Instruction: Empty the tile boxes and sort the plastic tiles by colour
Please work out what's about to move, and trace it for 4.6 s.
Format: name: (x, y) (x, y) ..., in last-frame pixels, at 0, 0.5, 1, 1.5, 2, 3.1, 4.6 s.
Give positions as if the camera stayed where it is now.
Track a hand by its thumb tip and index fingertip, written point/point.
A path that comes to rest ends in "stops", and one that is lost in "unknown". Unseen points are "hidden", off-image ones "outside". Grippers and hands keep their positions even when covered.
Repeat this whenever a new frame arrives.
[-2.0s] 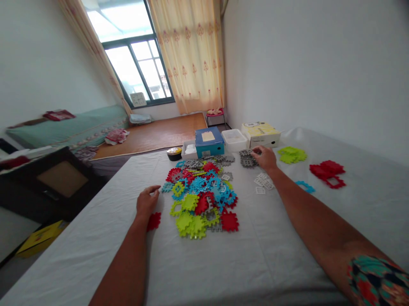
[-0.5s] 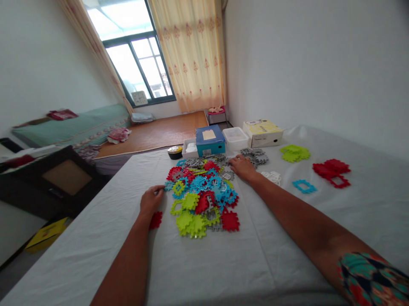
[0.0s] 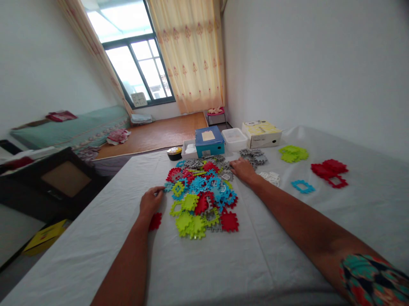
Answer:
grey plastic tile: (232, 163) (240, 152) (247, 157) (245, 157) hidden hidden hidden
grey plastic tile: hidden (225, 167) (225, 167) (225, 167) (225, 167) (243, 152) (245, 152)
right hand: (232, 170)/(231, 168) (242, 155)/(239, 153) (246, 162)/(247, 159) (251, 167)/(247, 163) (243, 158)/(242, 154) (244, 151)/(243, 151) unknown

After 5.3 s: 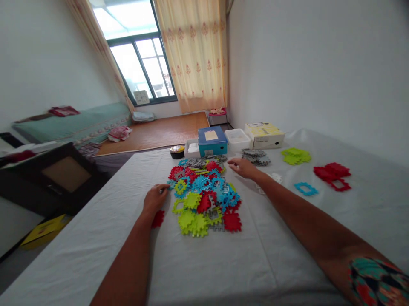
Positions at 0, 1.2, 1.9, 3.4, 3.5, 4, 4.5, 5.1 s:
right hand: (230, 166)/(228, 164) (260, 148)/(262, 150) (220, 178)/(220, 178) (241, 179)/(247, 180) (236, 178)/(240, 180) (224, 188)/(222, 188) (222, 184)/(222, 183) (226, 196)/(223, 191)

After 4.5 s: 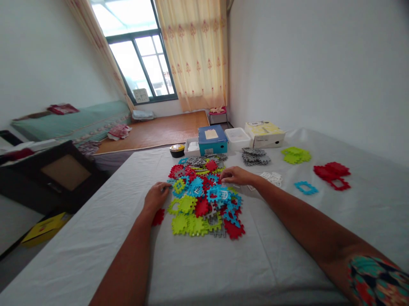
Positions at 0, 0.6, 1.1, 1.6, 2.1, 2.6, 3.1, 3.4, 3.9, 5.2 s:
small white square frame: (224, 195) (222, 192) (225, 190) (225, 183) (224, 178) hidden hidden hidden hidden hidden
solid blue tile: hidden hidden hidden hidden hidden (219, 178) (216, 178) (215, 178) (218, 173) (304, 188)
right hand: (222, 183)/(222, 182) (226, 194)/(223, 189) (230, 189)/(223, 188) (229, 181)/(221, 178) (227, 176)/(222, 170) (224, 176)/(220, 170) (223, 176)/(219, 172) (220, 177)/(218, 173) (223, 173)/(220, 168) (297, 190)/(295, 180)

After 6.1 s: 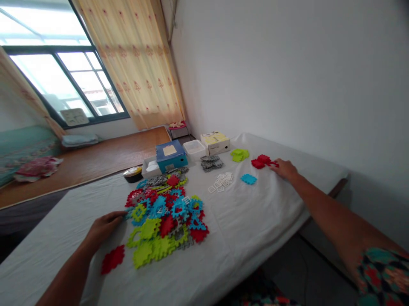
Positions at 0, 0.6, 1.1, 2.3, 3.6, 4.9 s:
blue open-frame tile: hidden (176, 211) (197, 191) (240, 182) hidden hidden
blue plastic tile: hidden hidden (196, 207) (194, 208) (243, 179) (243, 179)
right hand: (274, 166)/(278, 163) (186, 217)/(180, 204) (206, 195)/(202, 185) (198, 215)/(193, 205) (192, 214)/(183, 208) (208, 206)/(202, 196)

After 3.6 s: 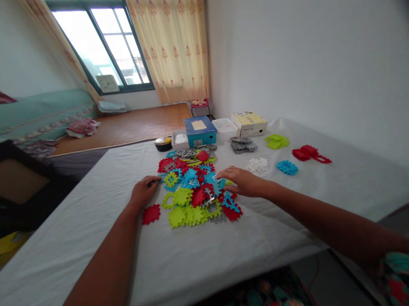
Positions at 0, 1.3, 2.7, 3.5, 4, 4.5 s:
blue plastic tile: hidden (234, 180) (286, 164) stops
right hand: (224, 191)/(214, 182) (237, 186)/(231, 175) (282, 169)/(288, 158) (223, 171)/(220, 166) (218, 176)/(214, 175) unknown

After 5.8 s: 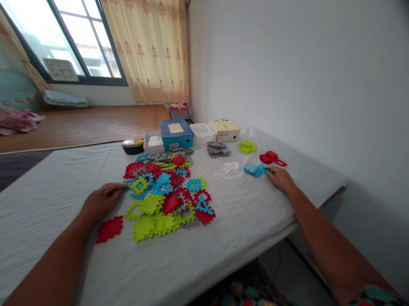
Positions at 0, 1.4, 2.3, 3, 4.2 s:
solid blue tile: (261, 170) (259, 184) (264, 176) (258, 176) (258, 176)
blue tile with round hole: (194, 184) (194, 184) (194, 184) (195, 186) (259, 176)
right hand: (268, 173)/(264, 168) (247, 174)/(247, 162) (259, 177)/(261, 172) (197, 192)/(193, 182) (207, 194)/(201, 189)

